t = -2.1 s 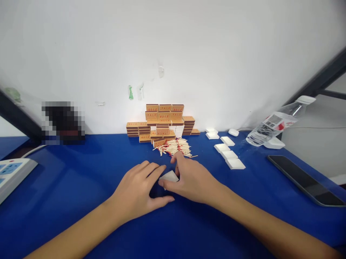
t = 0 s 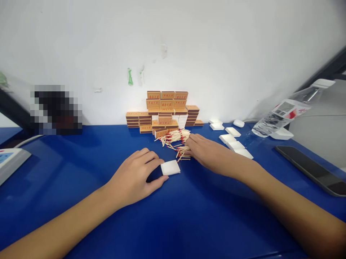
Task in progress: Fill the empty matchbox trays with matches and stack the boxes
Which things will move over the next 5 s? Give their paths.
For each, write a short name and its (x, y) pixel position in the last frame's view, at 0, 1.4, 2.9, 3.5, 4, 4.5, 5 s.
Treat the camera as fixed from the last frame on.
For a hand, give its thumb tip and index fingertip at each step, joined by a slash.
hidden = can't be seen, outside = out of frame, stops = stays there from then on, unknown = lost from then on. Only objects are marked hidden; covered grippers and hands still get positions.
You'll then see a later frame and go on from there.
bunch of red-tipped matches: (184, 151) (170, 168) (171, 166) (170, 167) (171, 168) (169, 167) (170, 170)
right hand: (188, 150)/(186, 154) (181, 166)/(184, 169) (178, 167)/(179, 171) (179, 168)/(180, 172) (178, 164)/(179, 168) (175, 166)/(175, 168) (174, 168)/(173, 168)

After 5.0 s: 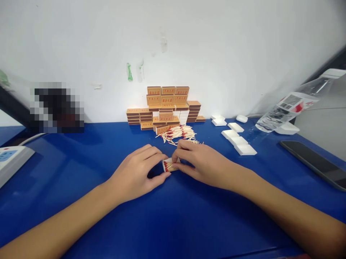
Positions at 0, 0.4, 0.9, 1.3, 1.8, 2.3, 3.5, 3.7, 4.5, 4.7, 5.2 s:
left hand: (169, 172)/(170, 162) (169, 172)/(170, 162) (168, 172)/(169, 162) (168, 172)/(169, 161) (167, 170)/(169, 158) (163, 166)/(165, 159) (166, 169)/(169, 161) stops
right hand: (175, 164)/(175, 164) (174, 166)/(175, 166) (175, 164)/(176, 166) (174, 164)/(172, 167) (180, 161)/(180, 164) (185, 152)/(186, 156) (178, 156)/(179, 159) (187, 151)/(191, 152) (187, 155)/(191, 158) stops

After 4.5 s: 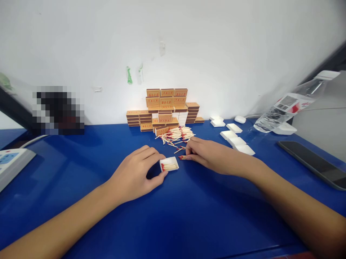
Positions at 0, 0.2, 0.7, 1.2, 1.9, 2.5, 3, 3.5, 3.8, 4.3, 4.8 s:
bunch of red-tipped matches: (186, 157) (186, 157) (186, 158) (173, 168) (171, 166) hidden hidden hidden hidden hidden hidden
bunch of red-tipped matches: hidden hidden hidden hidden hidden (186, 150) (186, 149) (185, 150) (184, 152) (184, 155) (171, 166)
right hand: (186, 156)/(190, 159) (184, 157)/(188, 159) (184, 158)/(190, 161) (181, 162)/(178, 166) (183, 150)/(180, 150) (191, 134)/(184, 133) (185, 145)/(187, 148) (183, 151)/(186, 148) (183, 151)/(187, 154) (183, 152)/(187, 158) (179, 153)/(179, 156)

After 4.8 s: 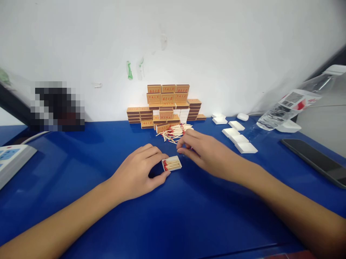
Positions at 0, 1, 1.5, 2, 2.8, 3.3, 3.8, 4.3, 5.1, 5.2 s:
bunch of red-tipped matches: (197, 147) (197, 147) (196, 146) (173, 162) (171, 164) (170, 165) (169, 167) (169, 167) (166, 167) (165, 167)
left hand: (168, 171)/(170, 161) (168, 171)/(172, 157) (168, 171)/(171, 157) (169, 171)/(171, 154) (171, 171)/(173, 164) (171, 172)/(172, 167) (171, 170)/(170, 168) (170, 170)/(167, 169) stops
right hand: (180, 151)/(180, 154) (204, 140)/(195, 140) (195, 145)/(196, 147) (174, 159)/(175, 162) (179, 161)/(177, 160) (178, 163)/(180, 165) (178, 163)/(176, 165) (178, 165)/(180, 167) (172, 163)/(174, 165) (170, 163)/(173, 165)

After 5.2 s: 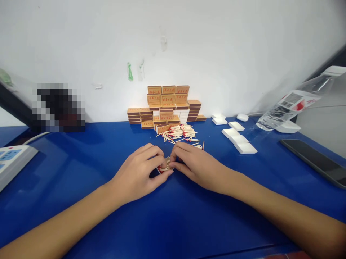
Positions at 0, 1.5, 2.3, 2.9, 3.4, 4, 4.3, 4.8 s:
red-tipped match: hidden hidden hidden (184, 154) (171, 155) hidden hidden hidden
left hand: (171, 168)/(166, 171) (168, 174)/(169, 163) (168, 174)/(171, 158) (167, 172)/(169, 154) (169, 172)/(161, 165) stops
right hand: (171, 163)/(173, 164) (174, 166)/(168, 171) (182, 165)/(172, 171) (191, 148)/(183, 151) (177, 152)/(178, 157) (193, 141)/(189, 144) (199, 147)/(198, 147) (198, 145)/(201, 149)

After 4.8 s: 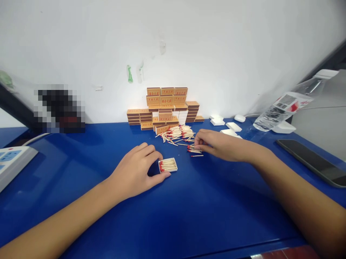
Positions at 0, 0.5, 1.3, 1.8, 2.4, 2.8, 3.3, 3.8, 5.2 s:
bunch of red-tipped matches: (194, 148) (168, 164) (168, 165) (168, 165) (167, 165) (167, 164) hidden hidden hidden
few red-tipped matches: hidden hidden hidden hidden hidden (195, 151) (189, 157) (168, 165) (168, 166)
right hand: (196, 145)/(199, 149) (172, 156)/(172, 161) (171, 160)/(172, 164) (178, 160)/(165, 163) (178, 165)/(165, 167) (193, 146)/(192, 149) (189, 157)/(191, 159) (173, 162)/(173, 165) (169, 167)/(174, 166)

